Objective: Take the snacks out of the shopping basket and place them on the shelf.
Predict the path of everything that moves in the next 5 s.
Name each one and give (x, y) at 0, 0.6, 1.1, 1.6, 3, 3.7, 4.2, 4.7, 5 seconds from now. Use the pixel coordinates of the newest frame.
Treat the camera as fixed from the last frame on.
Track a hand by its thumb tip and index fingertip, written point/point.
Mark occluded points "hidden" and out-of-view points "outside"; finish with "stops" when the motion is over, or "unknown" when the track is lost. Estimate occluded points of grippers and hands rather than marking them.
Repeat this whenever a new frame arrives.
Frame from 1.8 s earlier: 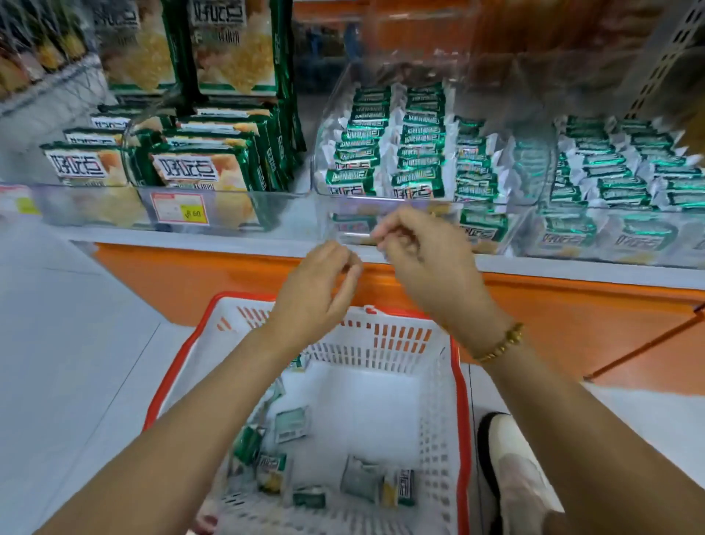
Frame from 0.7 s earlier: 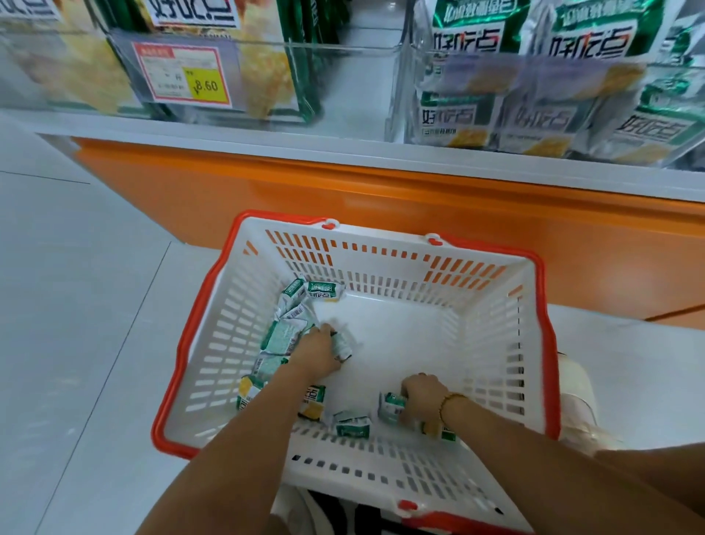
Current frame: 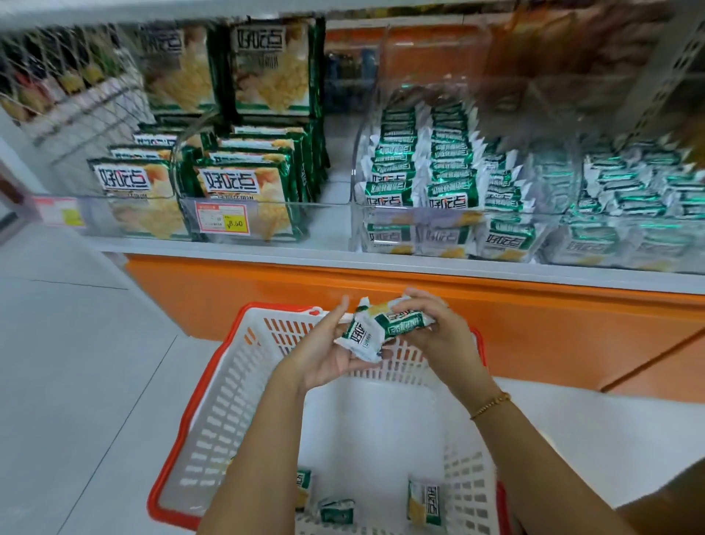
small green and white biscuit packet: (361, 335) (397, 263) (398, 295) (429, 239) (495, 100) (492, 102) (501, 102) stops
small green and white biscuit packet: (401, 320) (398, 302) (437, 305) (436, 285) (493, 116) (492, 118) (502, 116) stops
left hand: (352, 297)/(379, 323) (406, 263)/(415, 268) (398, 246)/(425, 289) (426, 294)/(441, 242) (445, 139)/(444, 129) (433, 171)/(438, 167) (358, 355)/(345, 364) (290, 491)/(306, 450) (287, 494)/(296, 467)
right hand: (399, 335)/(392, 313) (427, 264)/(424, 255) (442, 317)/(421, 284) (440, 297)/(428, 200) (499, 131)/(496, 88) (518, 109)/(497, 99) (394, 316)/(404, 316) (356, 506)/(341, 486) (328, 513)/(337, 491)

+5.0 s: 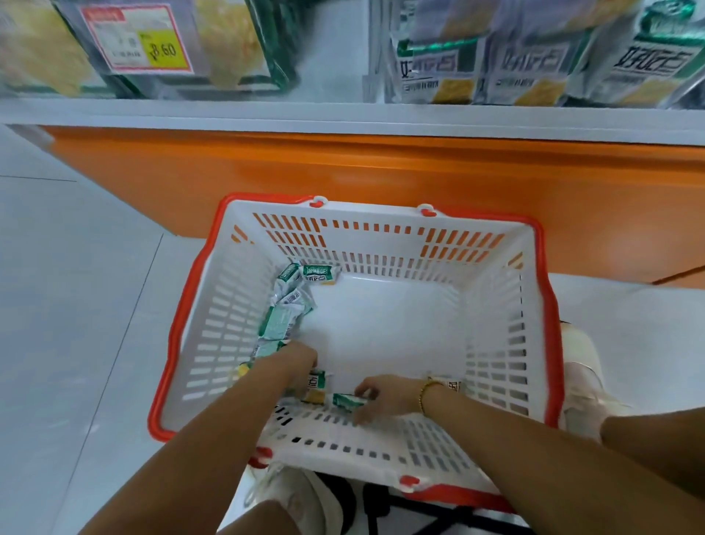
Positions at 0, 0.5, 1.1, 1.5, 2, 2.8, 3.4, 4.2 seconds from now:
small green and white biscuit packet: (315, 387) (356, 342) (569, 174) hidden outside outside outside outside
small green and white biscuit packet: (349, 403) (383, 314) (484, 224) outside outside outside outside outside
small green and white biscuit packet: (445, 385) (445, 385) (445, 385) (445, 385) (445, 385) (445, 385) (445, 385) (443, 402)
left hand: (303, 394)/(310, 367) (344, 342)/(339, 330) (448, 122)/(467, 191) unknown
right hand: (346, 414)/(354, 389) (383, 308)/(370, 304) (473, 238)/(484, 192) (655, 79)/outside outside outside (477, 218)/(508, 223) (443, 397)/(440, 368)

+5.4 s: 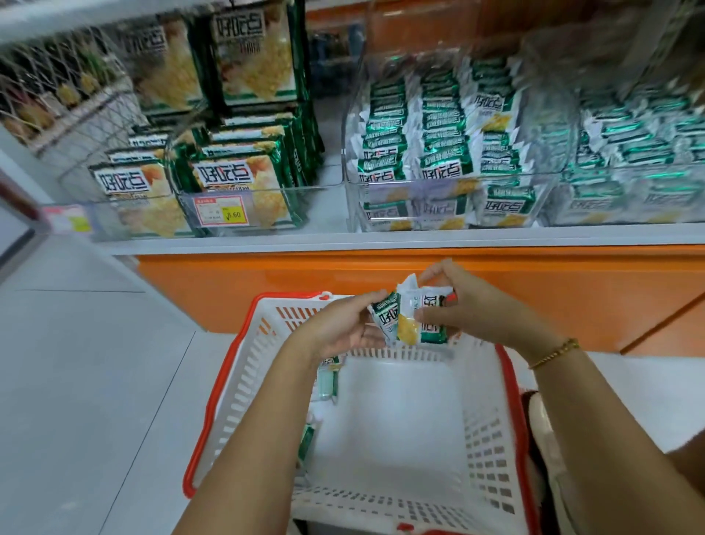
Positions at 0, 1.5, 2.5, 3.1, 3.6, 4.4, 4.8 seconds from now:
small green and white biscuit packet: (425, 315) (506, 89) (501, 125) stops
small green and white biscuit packet: (391, 312) (503, 79) (499, 110) stops
small green and white biscuit packet: hidden hidden hidden (273, 463) (276, 453) (250, 344) (300, 292)
small green and white biscuit packet: hidden hidden hidden (298, 432) (292, 434) (313, 368) (350, 280)
left hand: (389, 293)/(401, 306) (481, 160)/(440, 118) (402, 167)/(404, 158) (284, 433)/(287, 402) (264, 453)/(269, 446) (253, 349)/(253, 345) (301, 298)/(305, 301)
right hand: (415, 315)/(418, 287) (503, 116)/(514, 75) (490, 81)/(499, 77) (356, 410)/(358, 395) (322, 413)/(276, 408) (318, 372)/(312, 369) (351, 282)/(341, 272)

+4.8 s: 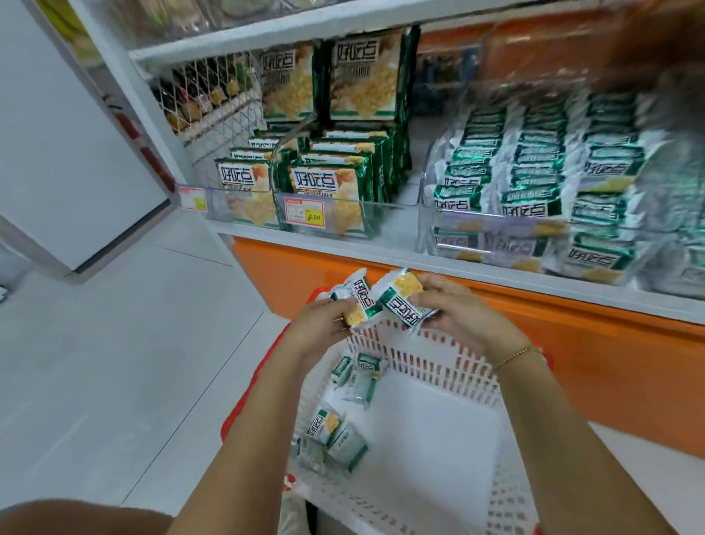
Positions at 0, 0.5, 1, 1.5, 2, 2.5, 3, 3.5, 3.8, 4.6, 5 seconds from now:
small green and white biscuit packet: (357, 299) (457, 244) (575, 161) (634, 98) (626, 136) (632, 136) (607, 159) (644, 124) (638, 138) (625, 168) (625, 168)
small green and white biscuit packet: (404, 299) (507, 264) (584, 97) (623, 56) (624, 144) (631, 148) (606, 171) (641, 137) (635, 150) (619, 193) (619, 193)
left hand: (357, 304)/(360, 308) (463, 225)/(466, 231) (552, 81)/(566, 130) (578, 107)/(573, 109) (561, 206)/(560, 171) (555, 208)/(583, 151) (558, 203)/(581, 147) (590, 211)/(578, 152) (589, 211)/(577, 151) (573, 226)/(573, 162) (372, 315)/(361, 329)
right hand: (406, 301)/(399, 289) (486, 248)/(488, 218) (566, 74)/(587, 71) (595, 88)/(616, 104) (613, 170)/(656, 141) (613, 164)/(652, 146) (610, 184)/(625, 131) (628, 143)/(660, 107) (624, 160)/(634, 117) (632, 187)/(613, 126) (460, 264)/(463, 264)

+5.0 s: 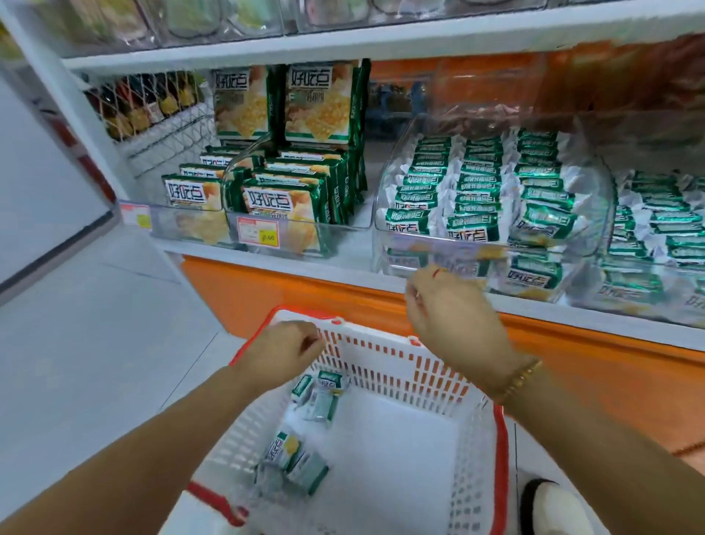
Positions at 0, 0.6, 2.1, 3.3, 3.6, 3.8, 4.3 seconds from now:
small green and white biscuit packet: (283, 449) (287, 443) (344, 383) (578, 203) (558, 210) (555, 201) (546, 218)
small green and white biscuit packet: (322, 405) (322, 405) (365, 369) (566, 219) (550, 225) (546, 216) (542, 235)
left hand: (325, 338)/(315, 353) (285, 454)/(281, 439) (347, 373)/(360, 368) (523, 261)/(493, 202) (515, 250)/(495, 199) (510, 251)/(496, 200) (522, 261)/(519, 199)
right hand: (406, 288)/(410, 287) (333, 435)/(310, 400) (366, 367)/(360, 362) (570, 222)/(560, 192) (552, 227)/(539, 190) (547, 219)/(540, 180) (555, 239)/(525, 187)

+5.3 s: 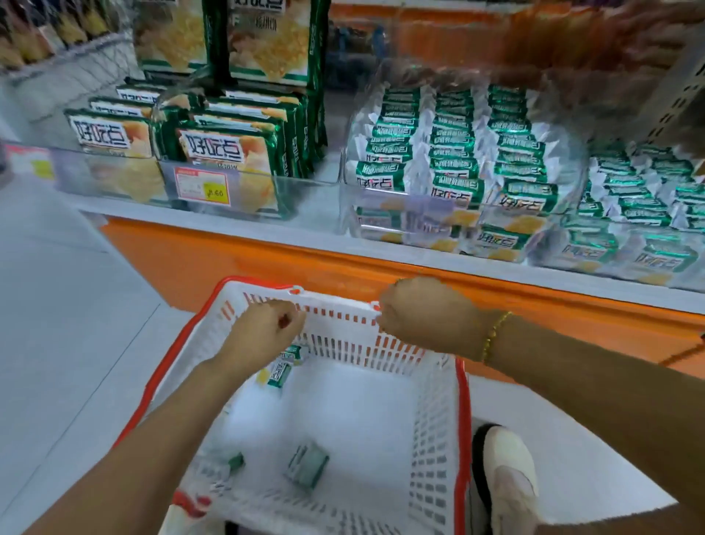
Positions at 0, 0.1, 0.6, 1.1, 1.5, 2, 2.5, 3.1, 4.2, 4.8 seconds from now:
small green and white biscuit packet: (275, 373) (275, 373) (271, 369) (272, 378) (301, 334) (348, 335) (420, 303) (528, 159) (564, 110) (641, 70)
small green and white biscuit packet: (307, 464) (307, 464) (307, 464) (314, 402) (338, 313) (415, 300) (468, 274) (559, 162) (560, 124) (638, 86)
left hand: (304, 312)/(294, 332) (277, 362)/(271, 363) (271, 388)/(257, 377) (283, 392)/(274, 398) (313, 328)/(312, 325) (339, 323)/(353, 317) (404, 290)/(427, 274) (512, 185)/(492, 161) (529, 159)/(512, 145) (363, 259)/(347, 285)
right hand: (376, 310)/(386, 313) (352, 355)/(352, 340) (318, 457)/(287, 451) (308, 414)/(320, 393) (343, 302)/(330, 306) (410, 304)/(423, 287) (451, 288)/(469, 242) (523, 187)/(577, 139) (575, 133)/(573, 78) (466, 190)/(493, 223)

